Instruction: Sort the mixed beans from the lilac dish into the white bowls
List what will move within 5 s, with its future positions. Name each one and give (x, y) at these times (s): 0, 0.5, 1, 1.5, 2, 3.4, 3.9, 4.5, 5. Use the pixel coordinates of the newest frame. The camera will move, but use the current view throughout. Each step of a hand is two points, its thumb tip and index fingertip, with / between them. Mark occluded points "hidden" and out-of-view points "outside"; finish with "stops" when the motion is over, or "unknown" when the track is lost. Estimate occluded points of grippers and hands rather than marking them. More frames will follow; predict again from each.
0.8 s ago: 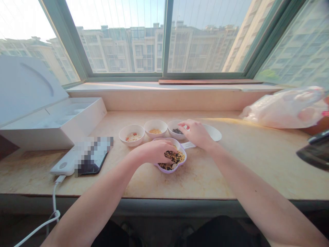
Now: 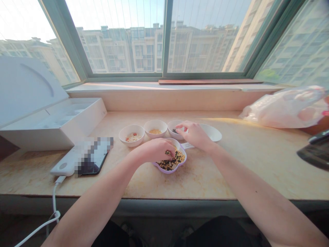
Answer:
yellow bean: (173, 156) (162, 132) hidden hidden hidden hidden hidden hidden hidden
pale green seed: hidden hidden hidden hidden (163, 154) (173, 130) (184, 120) (195, 122) (199, 131)
left hand: (171, 157)/(173, 161) (162, 132)/(163, 137) (154, 128)/(155, 132) (154, 129)/(156, 130) (154, 130)/(156, 131) (155, 128)/(160, 127) (169, 149)/(172, 152) (167, 157)/(170, 161) (167, 154)/(171, 159)
right hand: (177, 130)/(175, 130) (176, 135)/(169, 136) (163, 164)/(157, 153) (165, 159)/(161, 161) (167, 156)/(161, 159) (172, 126)/(172, 131) (185, 115)/(184, 124) (195, 123)/(195, 126) (203, 134)/(198, 134)

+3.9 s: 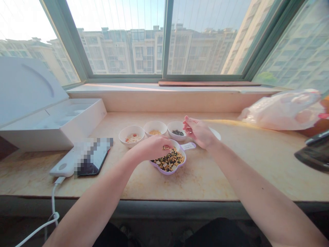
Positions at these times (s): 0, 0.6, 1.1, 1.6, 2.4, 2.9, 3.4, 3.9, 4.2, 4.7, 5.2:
pale green seed: (184, 121) (194, 124) (199, 133) hidden hidden hidden hidden hidden hidden hidden hidden
yellow bean: hidden hidden (171, 156) (170, 153) (157, 132) hidden hidden hidden hidden hidden hidden
pale green seed: hidden hidden hidden hidden hidden hidden (163, 156) (165, 146) (170, 138) (189, 120) (198, 133)
left hand: (169, 150)/(172, 153) (166, 158)/(170, 162) (166, 156)/(171, 161) (167, 154)/(169, 157) (153, 131)/(158, 133) (151, 128)/(156, 128) (152, 129)/(157, 129) (153, 130)/(157, 129) (153, 130)/(157, 129) (170, 154)/(174, 154) (167, 158)/(171, 160)
right hand: (184, 117)/(184, 125) (194, 124)/(195, 127) (203, 135)/(198, 136) (199, 128)/(196, 128) (165, 157)/(161, 151) (165, 161)/(163, 164) (165, 157)/(161, 160) (166, 147)/(163, 149) (169, 139)/(170, 141) (190, 123)/(187, 123) (200, 135)/(203, 140)

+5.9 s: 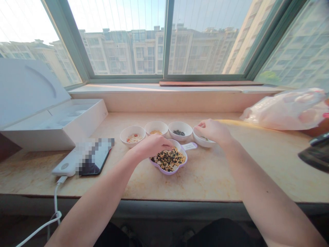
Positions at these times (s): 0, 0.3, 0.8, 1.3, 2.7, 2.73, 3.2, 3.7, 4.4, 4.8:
pale bean: (172, 147) (148, 125) (140, 136) hidden hidden hidden hidden hidden hidden hidden
yellow bean: hidden hidden hidden (162, 160) (169, 135) (169, 135) (157, 129) hidden hidden hidden
yellow bean: hidden hidden hidden hidden hidden hidden hidden hidden (164, 156) (167, 147)
left hand: (170, 148)/(174, 151) (145, 126)/(150, 128) (135, 139)/(136, 143) (140, 135)/(140, 139) (171, 138)/(174, 139) (171, 138)/(174, 138) (154, 129)/(158, 131) (156, 129)/(159, 130) (159, 133)/(163, 133) (161, 133)/(164, 136)
right hand: (197, 128)/(197, 131) (176, 133)/(174, 133) (163, 168)/(156, 160) (164, 162)/(159, 163) (168, 137)/(167, 139) (168, 137)/(167, 138) (164, 162)/(163, 156) (167, 161)/(164, 162) (169, 157)/(161, 158) (167, 148)/(168, 148)

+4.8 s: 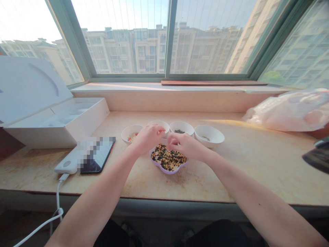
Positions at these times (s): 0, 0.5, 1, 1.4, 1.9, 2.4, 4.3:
yellow bean: (168, 147) (171, 133) (159, 129) hidden hidden hidden hidden
black bean: hidden hidden hidden (170, 152) (179, 129) hidden hidden
left hand: (162, 133)/(165, 135) (174, 137)/(173, 139) (157, 127)/(157, 133) (157, 128)/(159, 130) (168, 146)/(173, 150) (170, 155)/(175, 161) (169, 155)/(172, 162)
right hand: (168, 147)/(169, 148) (169, 132)/(166, 130) (176, 152)/(169, 156) (176, 153)/(168, 157) (181, 130)/(177, 131) (181, 130)/(179, 130) (184, 129)/(181, 129)

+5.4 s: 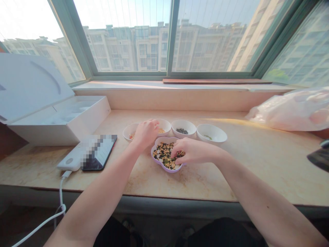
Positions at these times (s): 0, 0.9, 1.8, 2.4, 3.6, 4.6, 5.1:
yellow bean: hidden hidden hidden hidden hidden (168, 156) (167, 145)
left hand: (157, 127)/(159, 127) (159, 128)/(164, 128) (181, 160)/(185, 160) (180, 158)/(182, 163) (156, 125)/(158, 123) (159, 128)/(161, 127) (161, 129)/(164, 127)
right hand: (177, 161)/(172, 165) (173, 135)/(171, 134) (183, 127)/(180, 125) (181, 129)/(178, 127) (173, 166)/(166, 162) (177, 158)/(168, 161) (173, 151)/(167, 150)

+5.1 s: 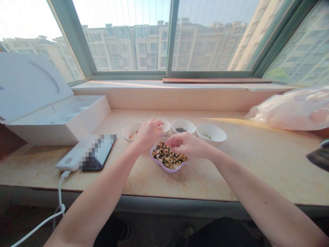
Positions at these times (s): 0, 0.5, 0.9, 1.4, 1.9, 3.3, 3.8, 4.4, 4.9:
yellow bean: (167, 145) (172, 133) (162, 125) hidden hidden hidden hidden hidden hidden
yellow bean: hidden hidden hidden hidden (169, 153) (175, 132) (161, 126) hidden hidden
left hand: (161, 128)/(164, 127) (175, 135)/(176, 134) (159, 126)/(164, 125) (157, 125)/(160, 124) (158, 126)/(161, 125) (173, 133)/(176, 134) (159, 125)/(161, 130) (164, 140)/(169, 144) (160, 139)/(164, 145)
right hand: (173, 151)/(166, 149) (175, 137)/(169, 132) (171, 143)/(165, 139) (173, 155)/(165, 158) (171, 153)/(167, 157) (170, 133)/(178, 132) (175, 147)/(168, 148) (173, 155)/(170, 161) (169, 156)/(166, 159)

